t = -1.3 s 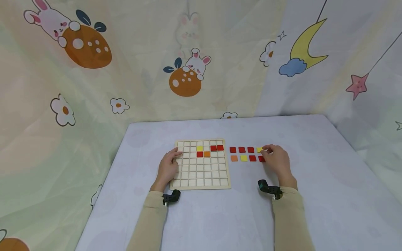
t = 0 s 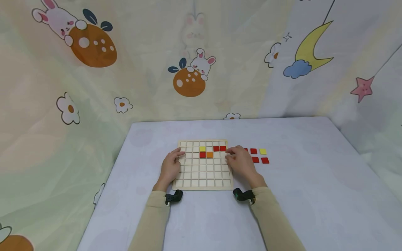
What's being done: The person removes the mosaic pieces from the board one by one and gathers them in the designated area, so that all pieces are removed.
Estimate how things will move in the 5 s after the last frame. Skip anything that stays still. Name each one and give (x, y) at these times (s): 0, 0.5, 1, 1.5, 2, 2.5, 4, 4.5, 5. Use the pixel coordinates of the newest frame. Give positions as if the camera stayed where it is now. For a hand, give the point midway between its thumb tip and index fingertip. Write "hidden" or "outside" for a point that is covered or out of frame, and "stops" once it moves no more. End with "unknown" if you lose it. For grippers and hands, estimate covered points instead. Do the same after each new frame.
orange square mosaic tile: (210, 155) (210, 155) (210, 155) (210, 155) (210, 155) (211, 155) (233, 163) (238, 166) (239, 168)
right hand: (227, 155) (213, 157) (211, 156) (211, 156) (210, 156) (211, 156) (234, 163) (239, 166) (240, 169)

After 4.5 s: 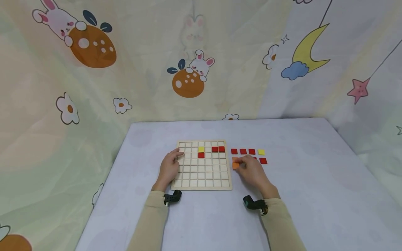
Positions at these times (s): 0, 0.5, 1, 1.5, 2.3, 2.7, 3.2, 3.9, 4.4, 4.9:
right hand: (237, 166) (238, 169) (239, 170) (241, 167) (230, 160) (227, 154) (225, 149) stops

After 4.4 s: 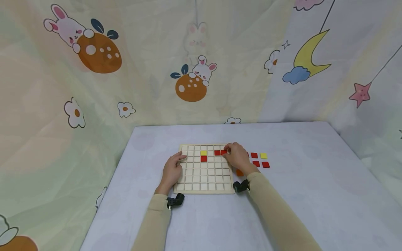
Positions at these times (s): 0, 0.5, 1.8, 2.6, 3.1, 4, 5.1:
red square mosaic tile: (224, 152) (224, 152) (231, 155) (242, 161) (246, 164) (250, 171) (250, 172)
right hand: (225, 153) (224, 153) (231, 156) (243, 162) (248, 165) (252, 173) (252, 171)

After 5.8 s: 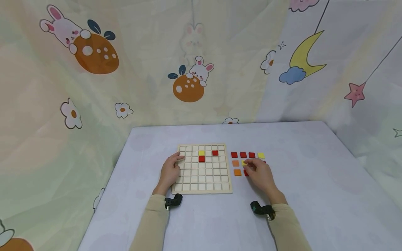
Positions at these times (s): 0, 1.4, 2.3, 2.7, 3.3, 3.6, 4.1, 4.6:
red square mosaic tile: (215, 153) (215, 153) (215, 152) (215, 152) (215, 152) (216, 152) (217, 153) (223, 157)
right hand: (246, 166) (218, 156) (216, 154) (215, 153) (215, 153) (216, 154) (217, 154) (223, 158)

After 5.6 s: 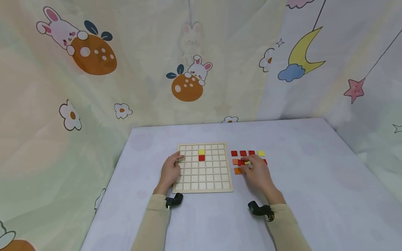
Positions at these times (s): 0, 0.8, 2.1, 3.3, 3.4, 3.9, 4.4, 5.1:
red square mosaic tile: (241, 162) (254, 166) (257, 170) hidden hidden (257, 171) stops
right hand: (243, 163) (256, 167) (259, 171) (247, 164) (245, 165) (229, 165) (213, 165) (207, 161)

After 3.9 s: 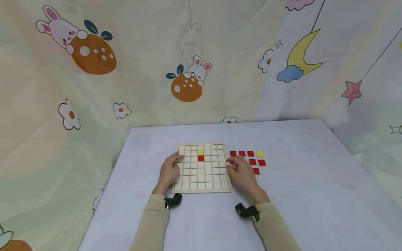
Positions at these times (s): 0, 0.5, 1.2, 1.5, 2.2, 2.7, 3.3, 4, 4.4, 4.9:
red square mosaic tile: (201, 158) (201, 158) (201, 158) (201, 158) (200, 158) (201, 158) (202, 157) (210, 160) (218, 159) (235, 158)
right hand: (228, 165) (213, 165) (206, 161) (205, 160) (203, 159) (203, 158) (202, 158) (211, 161) (219, 160) (237, 158)

